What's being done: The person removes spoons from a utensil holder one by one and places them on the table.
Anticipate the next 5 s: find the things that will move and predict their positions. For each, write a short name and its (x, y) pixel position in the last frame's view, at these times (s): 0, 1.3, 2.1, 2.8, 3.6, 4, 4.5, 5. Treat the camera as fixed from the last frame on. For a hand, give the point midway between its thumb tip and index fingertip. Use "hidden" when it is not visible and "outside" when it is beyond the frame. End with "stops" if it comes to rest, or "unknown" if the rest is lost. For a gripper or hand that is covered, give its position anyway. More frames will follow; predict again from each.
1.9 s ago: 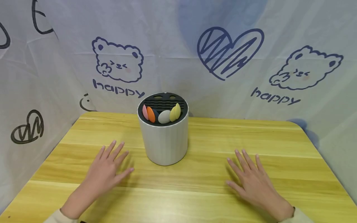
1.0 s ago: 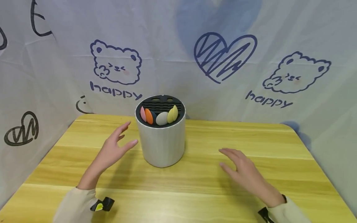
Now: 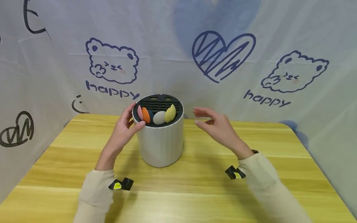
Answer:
yellow plastic spoon: (173, 111) (170, 113) (171, 110) (176, 98) (180, 79) (184, 69) (187, 73) (188, 78)
right hand: (192, 115) (171, 111) (174, 109) (179, 96) (184, 76) (188, 67) (190, 69) (190, 78)

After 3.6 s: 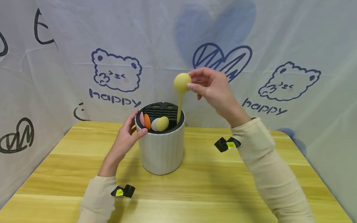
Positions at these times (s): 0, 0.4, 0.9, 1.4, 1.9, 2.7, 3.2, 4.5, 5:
yellow plastic spoon: (182, 86) (186, 77) (189, 81) (190, 86) (191, 96) (192, 121) (193, 133) (193, 149) (194, 154)
right hand: (186, 84) (191, 75) (192, 77) (191, 85) (192, 95) (192, 119) (193, 130) (193, 145) (193, 150)

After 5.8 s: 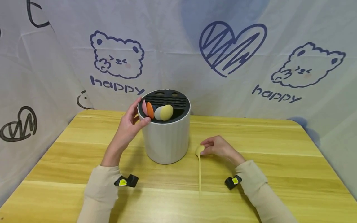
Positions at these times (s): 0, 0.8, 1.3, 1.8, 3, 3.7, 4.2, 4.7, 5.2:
yellow plastic spoon: (166, 112) (166, 112) (166, 112) (166, 112) (166, 112) (166, 112) (165, 113) (169, 111) (171, 102)
right hand: (198, 147) (198, 147) (199, 145) (201, 136) (190, 108) (168, 108) (170, 112) (173, 109) (176, 100)

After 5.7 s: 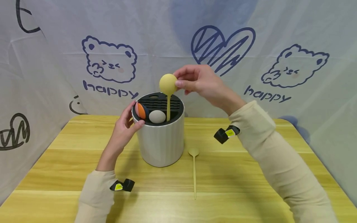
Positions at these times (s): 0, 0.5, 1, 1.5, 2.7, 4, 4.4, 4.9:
yellow plastic spoon: (168, 86) (174, 70) (181, 57) (185, 62) (184, 113) (193, 130) (195, 133) (197, 138)
right hand: (174, 84) (179, 68) (185, 55) (190, 59) (187, 107) (192, 127) (195, 129) (196, 133)

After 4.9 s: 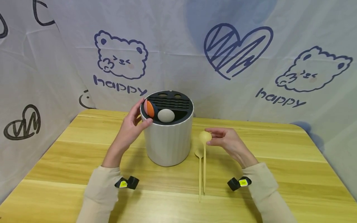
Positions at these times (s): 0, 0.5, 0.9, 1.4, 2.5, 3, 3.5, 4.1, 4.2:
yellow plastic spoon: (205, 139) (211, 144) (211, 147) (210, 150) (212, 153) stops
right hand: (204, 134) (209, 140) (208, 143) (207, 146) (209, 149) (209, 148) (210, 147) (212, 140) (213, 139)

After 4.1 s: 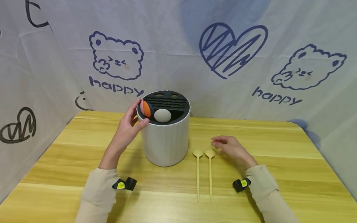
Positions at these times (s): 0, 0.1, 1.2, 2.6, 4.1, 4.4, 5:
right hand: (209, 139) (210, 138) (200, 131) (193, 137) (174, 110) (170, 110) (168, 115)

